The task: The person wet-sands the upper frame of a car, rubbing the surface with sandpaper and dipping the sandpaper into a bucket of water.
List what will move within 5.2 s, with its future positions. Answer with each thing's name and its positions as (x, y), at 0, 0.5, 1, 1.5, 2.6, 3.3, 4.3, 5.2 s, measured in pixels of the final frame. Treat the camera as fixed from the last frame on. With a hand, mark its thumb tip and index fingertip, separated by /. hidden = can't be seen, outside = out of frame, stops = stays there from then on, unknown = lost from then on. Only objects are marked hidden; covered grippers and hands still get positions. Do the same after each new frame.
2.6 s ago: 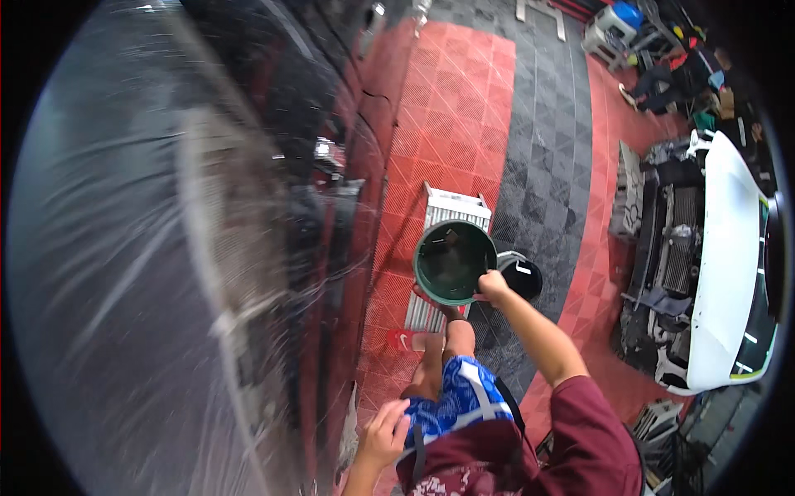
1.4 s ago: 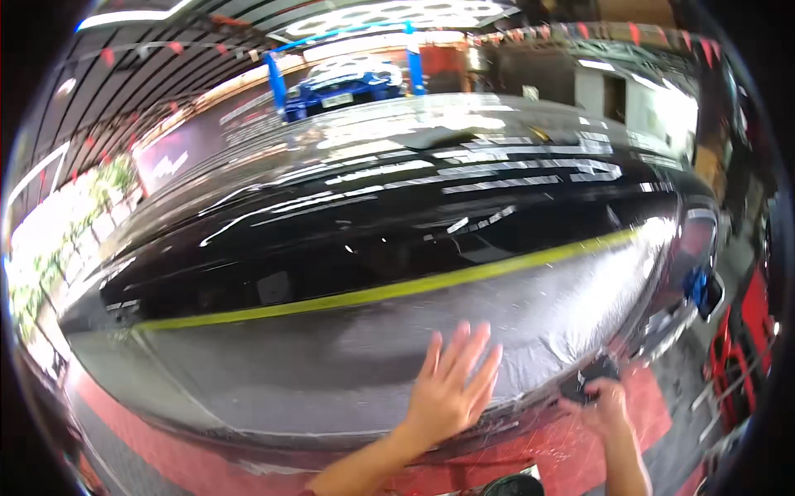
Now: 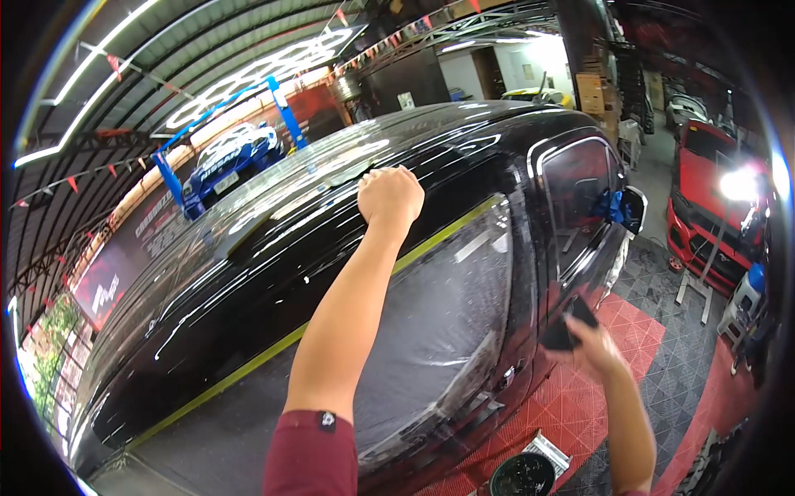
dark gray folded sandpaper: (568, 325) (563, 400) (494, 407) (526, 476) (534, 411) (105, 349) (207, 312) (172, 374)
left hand: (406, 167)/(393, 183) (556, 265)/(545, 266) (494, 388)/(485, 390) (478, 481)/(478, 488) (476, 435)/(477, 416) (123, 367)/(124, 364) (134, 366)/(134, 361) (141, 355)/(143, 350)
right hand: (570, 315)/(559, 316) (566, 390)/(557, 393) (493, 418)/(508, 383) (531, 484)/(531, 481) (528, 421)/(525, 409) (94, 344)/(100, 347) (215, 318)/(187, 291) (188, 369)/(170, 337)

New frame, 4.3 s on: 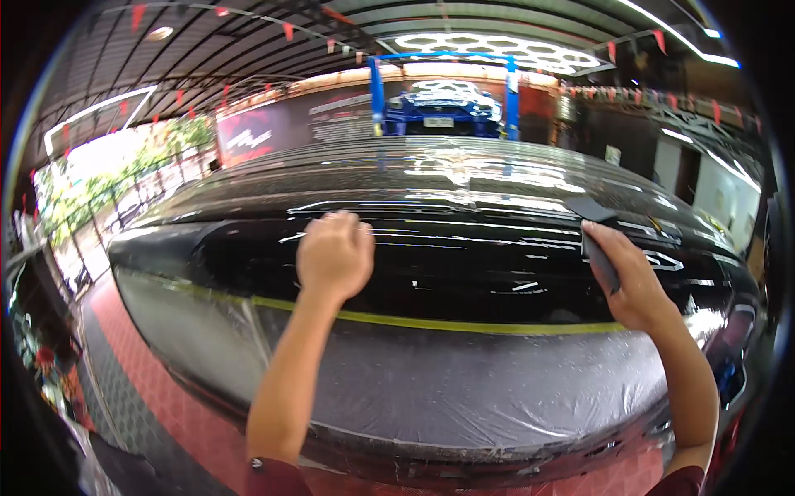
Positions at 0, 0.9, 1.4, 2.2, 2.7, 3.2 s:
dark gray folded sandpaper: (599, 258) (446, 273) (662, 283) (561, 264) (549, 267) (584, 266)
left hand: (363, 224)/(353, 216) (390, 220)/(383, 215) (387, 219)/(382, 214) (371, 220)/(368, 216) (374, 224)/(371, 218) (367, 230)/(365, 222)
right hand: (598, 268)/(588, 223) (474, 281)/(471, 234) (658, 295)/(662, 260) (577, 281)/(579, 245) (560, 278)/(562, 248) (597, 283)/(597, 253)

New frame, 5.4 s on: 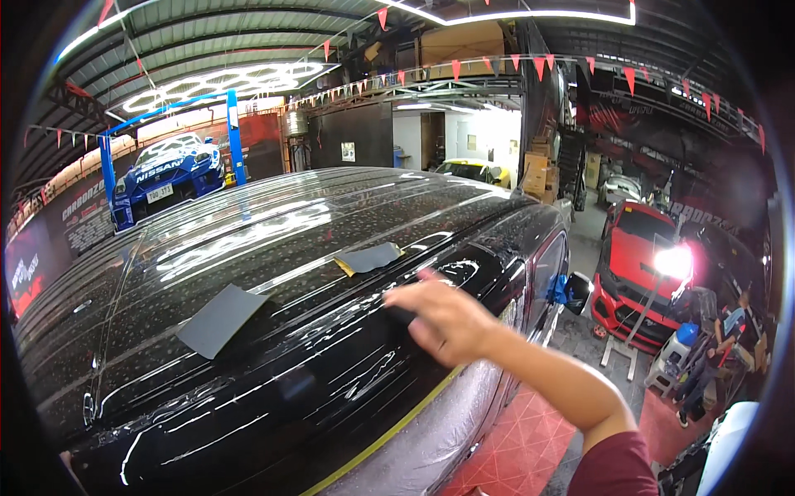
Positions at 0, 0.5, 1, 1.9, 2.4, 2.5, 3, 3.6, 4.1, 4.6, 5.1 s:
dark gray folded sandpaper: (400, 315) (440, 265) (444, 245) (458, 270) (440, 274) (457, 257) (465, 265) (460, 256) (473, 272) (459, 278) (456, 275)
right hand: (413, 321)/(393, 293) (438, 269)/(440, 256) (431, 257)/(439, 253) (442, 271)/(463, 254) (434, 278)/(464, 264) (448, 267)/(476, 257) (469, 281)/(473, 252) (460, 265)/(459, 241) (469, 277)/(469, 252) (449, 290)/(450, 260) (445, 281)/(473, 263)

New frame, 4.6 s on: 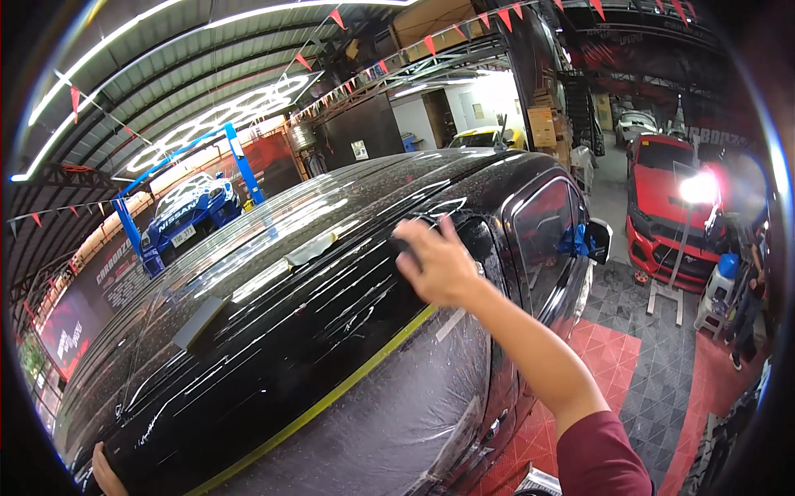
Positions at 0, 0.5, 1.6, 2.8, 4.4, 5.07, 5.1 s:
dark gray folded sandpaper: (405, 248) (411, 246) (358, 319) (217, 442) (220, 377) (168, 422) (171, 420)
right hand: (393, 262)/(395, 232) (396, 254)/(431, 230) (363, 344)/(316, 305) (237, 444)/(175, 422) (225, 395)/(205, 363) (179, 419)/(174, 397) (185, 416)/(177, 394)

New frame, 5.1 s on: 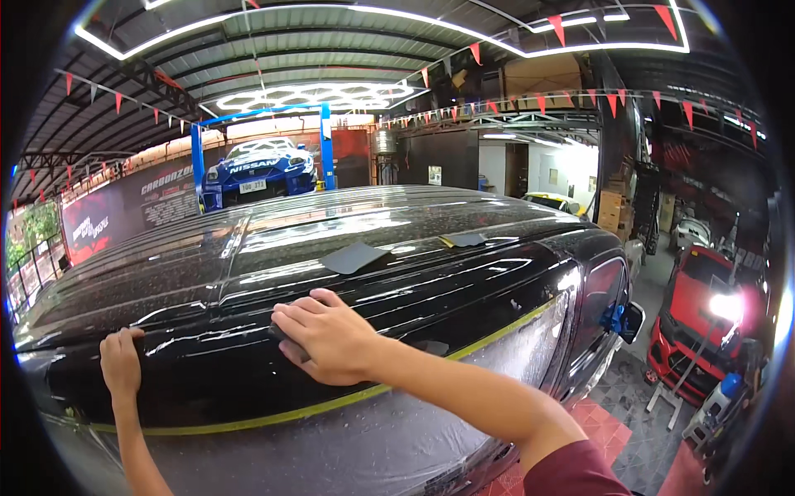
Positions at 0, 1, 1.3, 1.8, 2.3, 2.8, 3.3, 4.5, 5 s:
dark gray folded sandpaper: (286, 337) (490, 274) (487, 272) (290, 335) (298, 350) (306, 328) (234, 348) (142, 376) (81, 381)
left hand: (124, 332)/(132, 338) (116, 349)/(124, 346) (119, 353)/(127, 347) (127, 343)/(134, 338) (141, 332)/(146, 334) unknown
right hand: (311, 336)/(308, 313) (492, 281)/(476, 262) (496, 274)/(481, 260) (312, 339)/(283, 307) (316, 358)/(284, 317) (299, 340)/(280, 307) (229, 356)/(219, 325) (144, 381)/(109, 363) (87, 385)/(71, 361)

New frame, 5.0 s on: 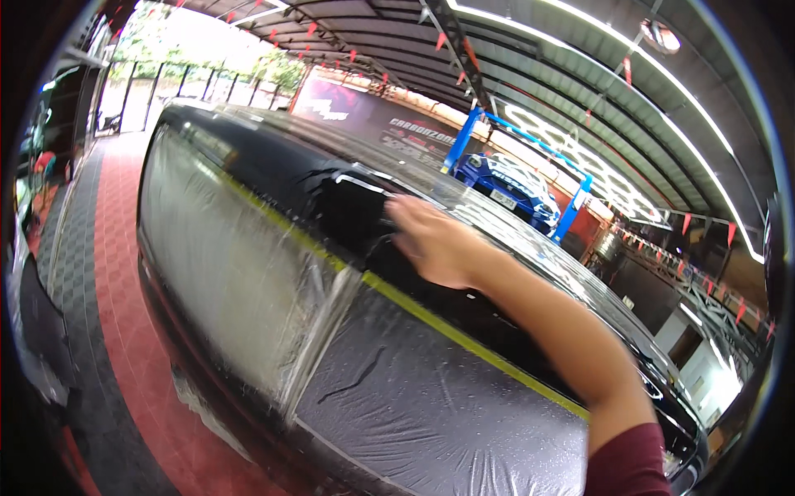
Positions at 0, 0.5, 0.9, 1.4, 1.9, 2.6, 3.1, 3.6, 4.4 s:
dark gray folded sandpaper: (397, 232) (506, 311) (543, 326) (545, 348) (582, 373) (628, 431) (606, 384) (584, 359) (618, 384)
left hand: outside (179, 408)/(176, 397) (404, 169)/(411, 178) (388, 170)/(392, 171) (529, 240)/(530, 229) (626, 448)/(619, 440) (623, 380)/(607, 366) (563, 373)/(605, 355) (603, 389)/(633, 375)
right hand: (406, 243)/(403, 206) (524, 323)/(524, 284) (544, 334)/(545, 311) (552, 363)/(562, 317) (587, 388)/(600, 347) (636, 429)/(627, 431) (639, 407)/(629, 408) (670, 372)/(663, 381) (669, 378)/(667, 388)

